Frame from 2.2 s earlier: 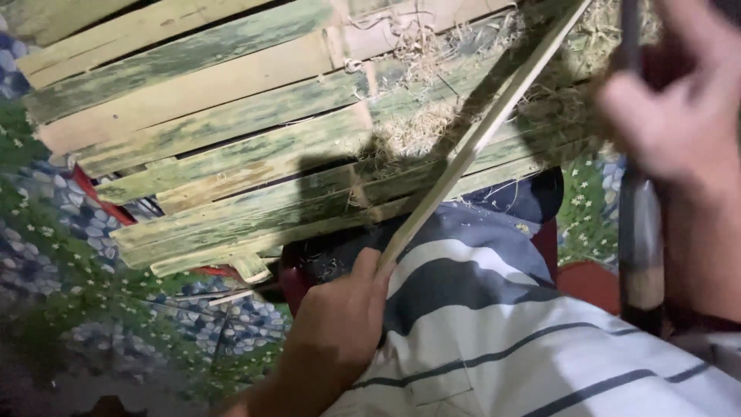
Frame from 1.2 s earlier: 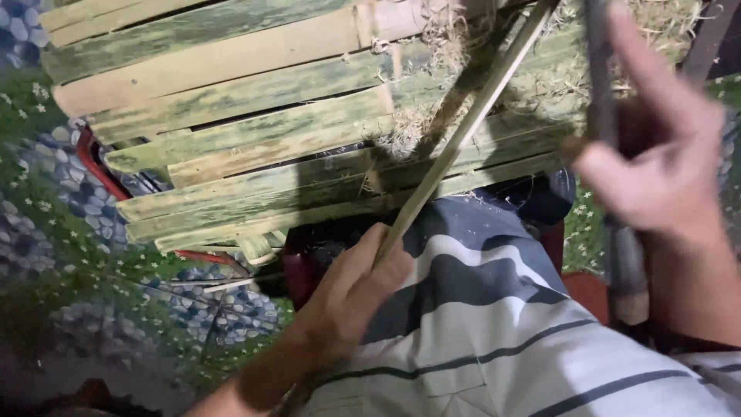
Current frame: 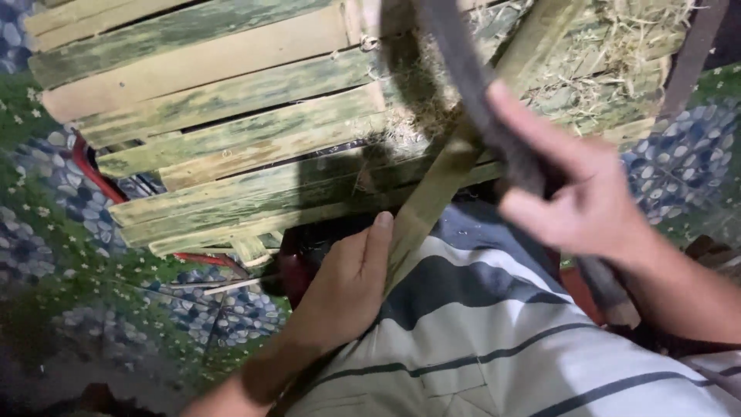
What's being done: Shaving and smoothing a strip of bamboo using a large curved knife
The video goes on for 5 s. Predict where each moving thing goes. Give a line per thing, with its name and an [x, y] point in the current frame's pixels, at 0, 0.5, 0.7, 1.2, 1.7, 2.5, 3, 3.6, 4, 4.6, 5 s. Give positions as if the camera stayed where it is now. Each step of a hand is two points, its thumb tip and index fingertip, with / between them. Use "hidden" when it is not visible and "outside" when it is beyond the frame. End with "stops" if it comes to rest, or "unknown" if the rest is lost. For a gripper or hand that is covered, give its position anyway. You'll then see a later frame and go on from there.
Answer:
long bamboo strip: [469, 137] [473, 125] [475, 123] [462, 128] [459, 126] [447, 135] [445, 137] [448, 121] [441, 122] [439, 124] [436, 131]
large curved knife: [512, 153] [448, 220] [450, 200] [455, 194] [461, 167] [498, 123] [494, 125] [619, 97] [611, 92] [598, 83] [504, 111]
left hand: [386, 224]/[388, 272] [380, 234]/[409, 235] [386, 221]/[393, 271] [386, 215]/[392, 261] [382, 211]/[384, 261] [372, 217]/[376, 267] [368, 225]/[372, 276] [363, 224]/[368, 276] [359, 230]/[370, 281] [358, 239]/[368, 273] [357, 241]/[369, 246]
right hand: [501, 201]/[491, 118] [470, 255]/[438, 188] [483, 229]/[461, 160] [458, 244]/[442, 161] [466, 214]/[452, 131] [492, 157]/[486, 59] [508, 154]/[486, 54] [564, 24]/outside unknown

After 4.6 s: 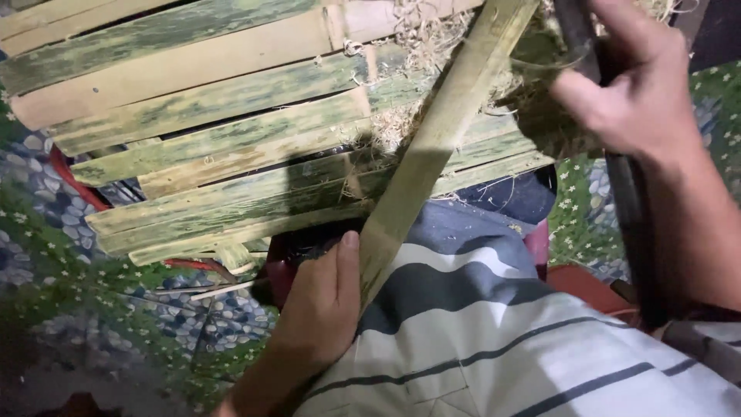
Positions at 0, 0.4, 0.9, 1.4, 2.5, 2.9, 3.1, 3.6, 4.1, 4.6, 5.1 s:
long bamboo strip: [442, 133] [439, 140] [455, 126] [465, 144] [475, 149] [463, 153] [464, 146] [456, 146] [449, 139] stops
large curved knife: [602, 98] [508, 123] [472, 180] [503, 138] [577, 133] [491, 156] [547, 138] [561, 117] [565, 105] [618, 116] [617, 117]
left hand: [357, 247]/[366, 281] [357, 249]/[368, 254] [374, 237]/[371, 247] [373, 245]/[371, 264] [384, 240]/[384, 280] [383, 229]/[380, 278] [377, 235]/[375, 286] [373, 233]/[371, 285] [369, 229]/[371, 283] [367, 229]/[369, 281] [349, 242]/[358, 288]
right hand: [568, 91]/outside [517, 177]/[502, 101] [490, 216]/[468, 148] [500, 184]/[496, 110] [549, 143]/[559, 46] [498, 199]/[488, 132] [529, 164]/[530, 66] [542, 140]/[532, 49] [536, 109]/[531, 8] [574, 56]/[565, 27] unknown

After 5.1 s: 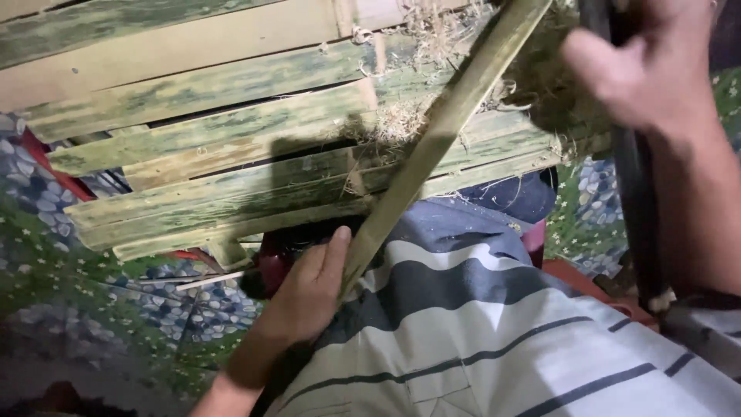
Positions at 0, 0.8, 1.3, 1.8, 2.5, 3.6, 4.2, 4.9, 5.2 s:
long bamboo strip: [442, 133] [445, 141] [455, 134] [418, 113] [415, 130] [419, 129] [413, 120] [409, 119] [391, 127]
large curved knife: [615, 109] [612, 112] [545, 112] [448, 160] [479, 119] [489, 116] [419, 194] [416, 159] [442, 118]
left hand: [343, 237]/[351, 284] [339, 242]/[349, 281] [355, 244]/[352, 284] [378, 255]/[358, 273] [383, 249]/[383, 271] [386, 250]/[387, 273] [383, 248]/[378, 263] [372, 235]/[381, 245] [361, 225]/[364, 233]

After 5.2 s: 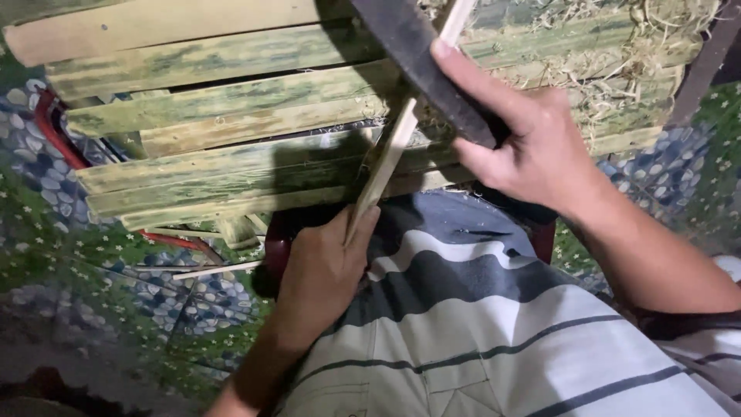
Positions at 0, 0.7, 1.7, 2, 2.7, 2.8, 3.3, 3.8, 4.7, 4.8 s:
long bamboo strip: [406, 120] [399, 125] [444, 127] [438, 126] [450, 130] [448, 131] [454, 127] [451, 122] [451, 128] [447, 120]
large curved knife: [461, 114] [433, 120] [500, 104] [429, 183] [552, 91] [489, 126] [505, 119] [499, 131] [496, 135] [447, 190]
left hand: [372, 219]/[372, 227] [376, 234]/[363, 212] [383, 258]/[377, 222] [387, 253]/[375, 217] [385, 263]/[382, 226] [384, 263]/[378, 227] [387, 261]/[381, 225] [387, 257]/[383, 219] [390, 268]/[392, 258] [391, 263]/[392, 257]
right hand: [462, 128]/[448, 48] [440, 162]/[415, 84] [495, 134]/[487, 51] [451, 201]/[429, 144] [531, 105]/[534, 6] [494, 171]/[484, 91] [506, 165]/[504, 80] [502, 174]/[494, 96] [495, 172]/[487, 102] [466, 215]/[448, 162]

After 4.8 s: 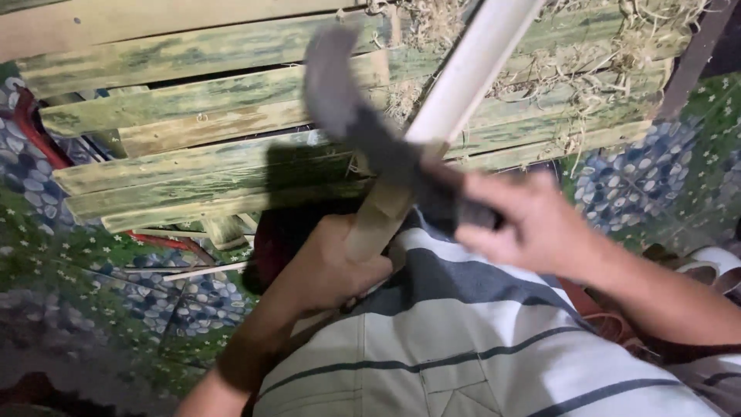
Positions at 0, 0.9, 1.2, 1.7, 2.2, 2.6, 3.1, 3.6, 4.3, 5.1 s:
long bamboo strip: [435, 125] [425, 130] [421, 136] [425, 134] [434, 138] [442, 126] [444, 134] [448, 136] [450, 133] [481, 123]
large curved knife: [438, 195] [480, 134] [472, 131] [489, 127] [513, 108] [455, 170] [528, 100] [619, 74] [597, 94] [432, 226]
left hand: [384, 268]/[385, 262] [388, 263]/[385, 256] [390, 254]/[384, 251] [391, 256]/[380, 237] [394, 261]/[379, 236] [392, 267]/[372, 236] [392, 266]/[364, 250] [386, 262]/[359, 246] [385, 266]/[361, 254] [386, 255]/[408, 220]
right hand: [457, 219]/[438, 167] [490, 171]/[486, 114] [485, 165]/[471, 101] [502, 166]/[488, 93] [513, 143]/[505, 71] [481, 190]/[466, 132] [536, 134]/[528, 51] [587, 88]/[587, 5] [579, 105]/outside [452, 261]/[431, 199]

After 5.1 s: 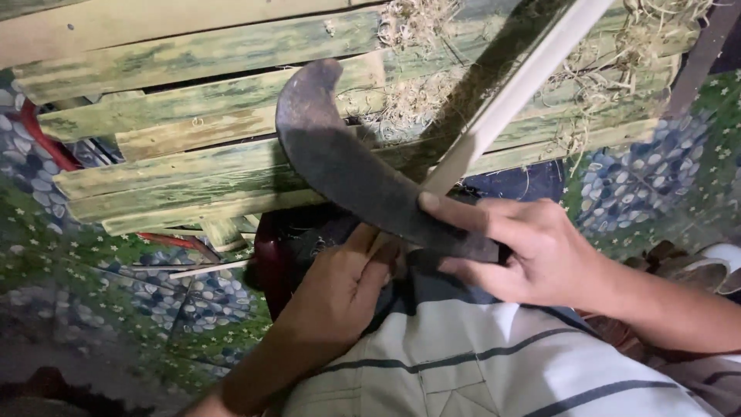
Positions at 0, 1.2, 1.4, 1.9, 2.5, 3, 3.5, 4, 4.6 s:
long bamboo strip: [486, 125] [461, 124] [449, 118] [461, 107] [455, 120] [462, 120] [528, 110] [501, 108] [513, 110]
large curved knife: [434, 229] [416, 227] [408, 217] [458, 159] [574, 163] [414, 200] [417, 208] [428, 181] [435, 186]
left hand: [387, 259]/[411, 223] [398, 228]/[411, 207] [400, 212]/[417, 187] [399, 213]/[413, 192] [400, 205]/[408, 206] [395, 231]/[406, 195] [387, 238]/[413, 216] [393, 234]/[416, 197] [384, 234]/[403, 208]
right hand: [455, 265]/[433, 203] [428, 254]/[414, 201] [439, 231]/[431, 196] [465, 191]/[465, 130] [626, 112]/[561, 36] [408, 250]/[394, 159] [427, 256]/[381, 160] [416, 226]/[407, 130] [423, 225]/[417, 132]

